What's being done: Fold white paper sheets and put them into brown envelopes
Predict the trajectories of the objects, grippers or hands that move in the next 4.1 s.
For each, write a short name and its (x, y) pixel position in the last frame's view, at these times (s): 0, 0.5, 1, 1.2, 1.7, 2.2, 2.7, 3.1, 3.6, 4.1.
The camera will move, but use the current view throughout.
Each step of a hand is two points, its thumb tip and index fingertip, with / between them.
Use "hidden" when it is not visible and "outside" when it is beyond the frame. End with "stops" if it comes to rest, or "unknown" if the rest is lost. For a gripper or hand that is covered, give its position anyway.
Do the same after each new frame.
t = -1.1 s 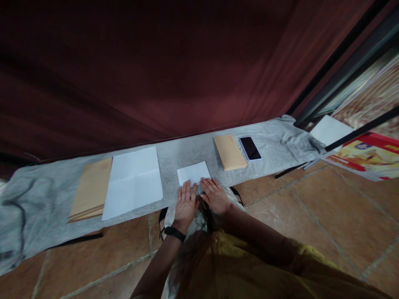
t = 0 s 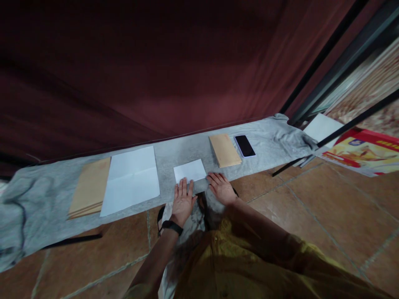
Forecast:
left hand: (195, 196)/(192, 181) (194, 196)/(191, 182) (195, 196)/(193, 181) (195, 196)/(189, 182) (191, 197)/(183, 183) (197, 194)/(194, 181) stops
right hand: (209, 186)/(206, 178) (196, 190)/(193, 180) (198, 191)/(193, 180) (198, 191)/(193, 180) (197, 191)/(193, 180) (197, 185)/(193, 178) (194, 178)/(193, 170) (195, 174)/(193, 166) (195, 173)/(194, 166) (198, 189)/(195, 178)

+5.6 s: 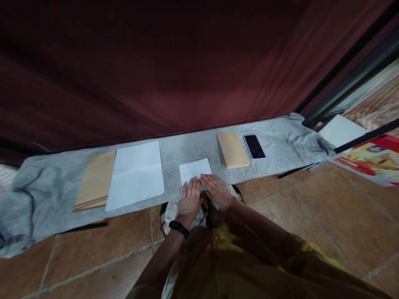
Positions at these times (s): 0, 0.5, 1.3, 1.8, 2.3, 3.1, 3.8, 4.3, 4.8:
folded white paper: (195, 172) (195, 172) (195, 172) (195, 171) (195, 171) (195, 171) (195, 170) (194, 170) (197, 160)
left hand: (200, 196)/(200, 181) (199, 196)/(199, 181) (198, 197)/(199, 181) (198, 196)/(198, 181) (192, 198)/(190, 183) (194, 191)/(192, 180) (197, 183)/(201, 176) (200, 181)/(201, 173) (193, 160)/(196, 165)
right hand: (207, 192)/(200, 180) (214, 190)/(206, 179) (208, 192)/(206, 179) (201, 193)/(199, 181) (203, 193)/(199, 181) (210, 190)/(204, 178) (211, 185)/(208, 175) (210, 179)/(206, 170) (213, 171)/(211, 168)

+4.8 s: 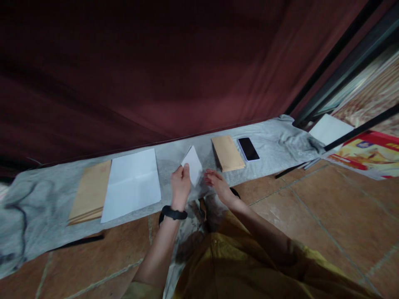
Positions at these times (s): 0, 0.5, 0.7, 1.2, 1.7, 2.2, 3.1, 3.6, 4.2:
folded white paper: (192, 165) (192, 175) stops
left hand: (188, 165)/(192, 171) (183, 184)/(179, 185) (181, 188)/(176, 185) (181, 190)/(177, 185) (182, 189)/(177, 185) (180, 183)/(179, 184) (194, 203)/(190, 189) (193, 204)/(186, 191) (187, 203)/(185, 191)
right hand: (209, 175)/(207, 172) (203, 181)/(203, 179) (204, 181)/(202, 180) (206, 182)/(206, 173) (190, 200)/(187, 188) (192, 200)/(188, 188) (195, 198)/(189, 188) (206, 197)/(202, 185) (193, 201)/(190, 189)

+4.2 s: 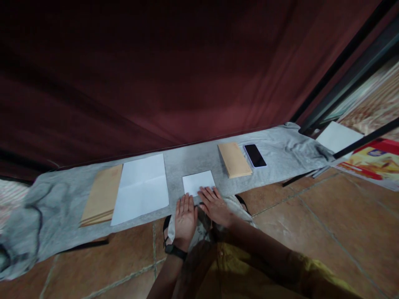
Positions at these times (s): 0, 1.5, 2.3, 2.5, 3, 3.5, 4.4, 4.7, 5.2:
left hand: (194, 209)/(192, 196) (200, 194)/(192, 181) (205, 210)/(200, 194) (205, 210)/(200, 194) (204, 210)/(200, 193) (200, 210)/(199, 194) (197, 212)/(189, 197) (199, 211)/(191, 196) (198, 211)/(195, 197)
right hand: (200, 206)/(197, 194) (203, 206)/(198, 195) (209, 205)/(204, 194) (212, 205)/(208, 192) (216, 203)/(213, 189) (203, 207)/(200, 194) (212, 204)/(208, 191) (212, 204)/(208, 191) (193, 202)/(189, 194)

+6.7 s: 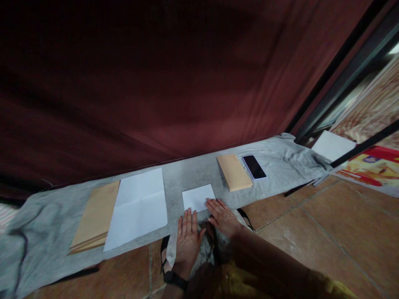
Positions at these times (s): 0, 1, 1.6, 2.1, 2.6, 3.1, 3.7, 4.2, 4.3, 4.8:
left hand: (201, 228)/(195, 213) (200, 227)/(200, 212) (201, 227)/(196, 212) (204, 215)/(201, 201) (205, 205)/(197, 193) (203, 205)/(196, 193) (202, 206)/(197, 193) (202, 205)/(197, 193) (202, 205)/(197, 193) (194, 212)/(185, 200)
right hand: (210, 219)/(205, 205) (203, 227)/(201, 212) (206, 223)/(201, 211) (207, 223)/(202, 212) (207, 224)/(203, 213) (210, 213)/(204, 203) (208, 202)/(204, 193) (208, 217)/(204, 204) (209, 219)/(204, 206) (213, 217)/(208, 203)

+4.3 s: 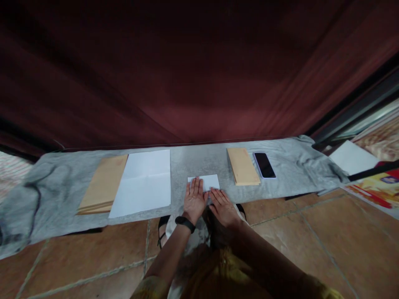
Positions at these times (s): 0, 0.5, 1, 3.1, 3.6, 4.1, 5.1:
folded white paper: (203, 184) (204, 186) (204, 187) (212, 183) (212, 183) (213, 185) (217, 185)
brown envelope: (104, 180) (104, 180) (104, 180) (105, 179) (125, 179) (151, 180) (182, 196)
left hand: (206, 193)/(203, 180) (197, 198)/(190, 185) (196, 203)/(189, 191) (99, 200)/(94, 199) unknown
right hand: (211, 207)/(208, 194) (215, 206)/(212, 192) (218, 195)/(217, 185) (223, 186)/(226, 178) (223, 186)/(227, 177) (218, 197)/(221, 181) unknown

